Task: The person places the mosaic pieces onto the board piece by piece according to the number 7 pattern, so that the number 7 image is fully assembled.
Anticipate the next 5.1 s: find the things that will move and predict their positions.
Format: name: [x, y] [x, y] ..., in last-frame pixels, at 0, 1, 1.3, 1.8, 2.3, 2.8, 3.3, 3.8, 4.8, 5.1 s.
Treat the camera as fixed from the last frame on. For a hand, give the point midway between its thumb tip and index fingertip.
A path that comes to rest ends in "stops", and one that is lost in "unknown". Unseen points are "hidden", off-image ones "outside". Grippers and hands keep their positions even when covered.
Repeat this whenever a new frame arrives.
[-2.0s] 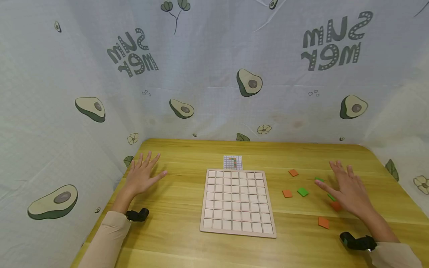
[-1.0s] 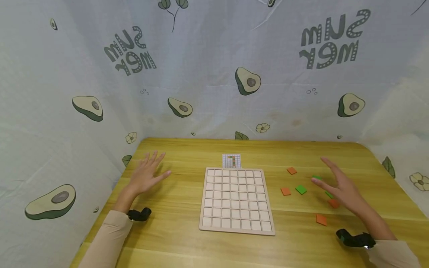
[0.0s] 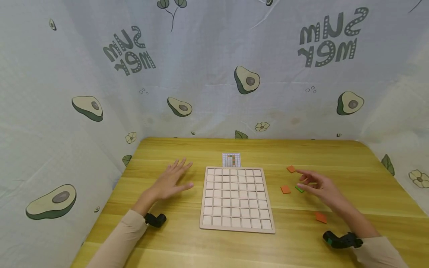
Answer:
orange square mosaic tile: [285, 190] [285, 190] [285, 190] [285, 190] [285, 191] [282, 183] [271, 176] [256, 172] [229, 175] [227, 177]
left hand: [199, 173] [213, 185] [213, 186] unknown
right hand: [308, 179] [298, 189] [297, 190] [296, 192] [296, 192] [292, 185] [282, 178] [267, 174] [238, 177] [236, 178]

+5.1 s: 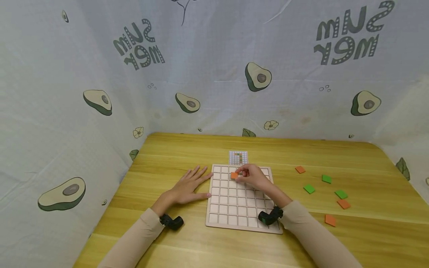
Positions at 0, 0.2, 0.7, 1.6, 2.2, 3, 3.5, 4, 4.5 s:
right hand: [243, 177] [243, 178] [242, 178] [251, 171] [276, 170] [308, 182] [320, 188] [321, 192] [321, 194]

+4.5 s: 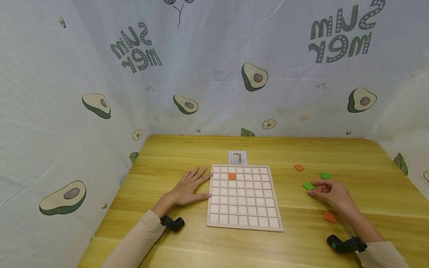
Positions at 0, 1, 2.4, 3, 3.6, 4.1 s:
green square mosaic tile: [308, 186] [308, 186] [278, 170] [262, 170] [248, 172] [242, 174]
right hand: [319, 191] [321, 188] [289, 172] [272, 171] [258, 173] [253, 175]

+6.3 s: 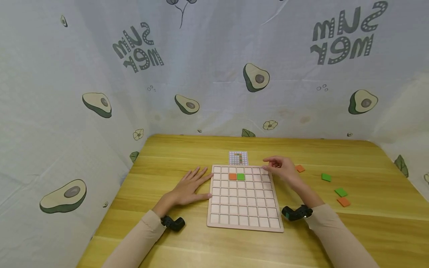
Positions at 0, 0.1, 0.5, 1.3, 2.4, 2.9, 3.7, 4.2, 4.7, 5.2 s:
orange square mosaic tile: [300, 168] [300, 168] hidden hidden [300, 168] [299, 168] [282, 164] [263, 169] [253, 174] [250, 176]
right hand: [272, 165] [277, 164] [291, 162] [309, 166] [311, 172] [310, 170] [293, 166] [274, 171] [263, 176] [259, 178]

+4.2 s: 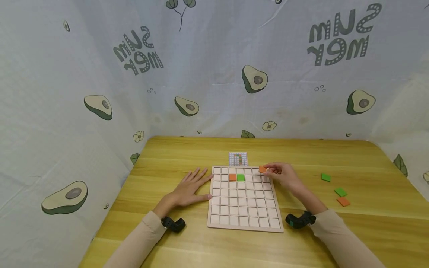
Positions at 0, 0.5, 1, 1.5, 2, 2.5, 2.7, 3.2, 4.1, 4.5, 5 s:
orange square mosaic tile: [262, 169] [253, 174] [249, 177] stops
right hand: [273, 171] [262, 176] [259, 178] [258, 179] [258, 179] [264, 173] [271, 169] [291, 163] [322, 167] [329, 169] [337, 175]

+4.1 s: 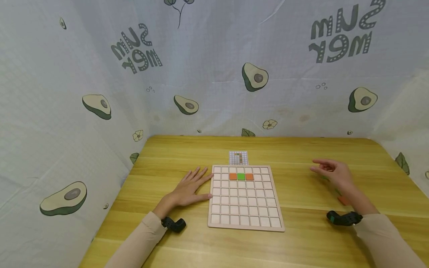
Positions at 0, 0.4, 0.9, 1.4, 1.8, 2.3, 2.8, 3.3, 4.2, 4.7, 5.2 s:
green square mosaic tile: [327, 176] [327, 176] [327, 176] [326, 175] [326, 176] [326, 175] [318, 172] [297, 172] [265, 175] [255, 178] [251, 181]
right hand: [323, 165] [331, 168] [339, 174] [339, 178] [338, 179] [338, 177] [330, 174] [309, 174] [275, 177] [264, 180] [260, 184]

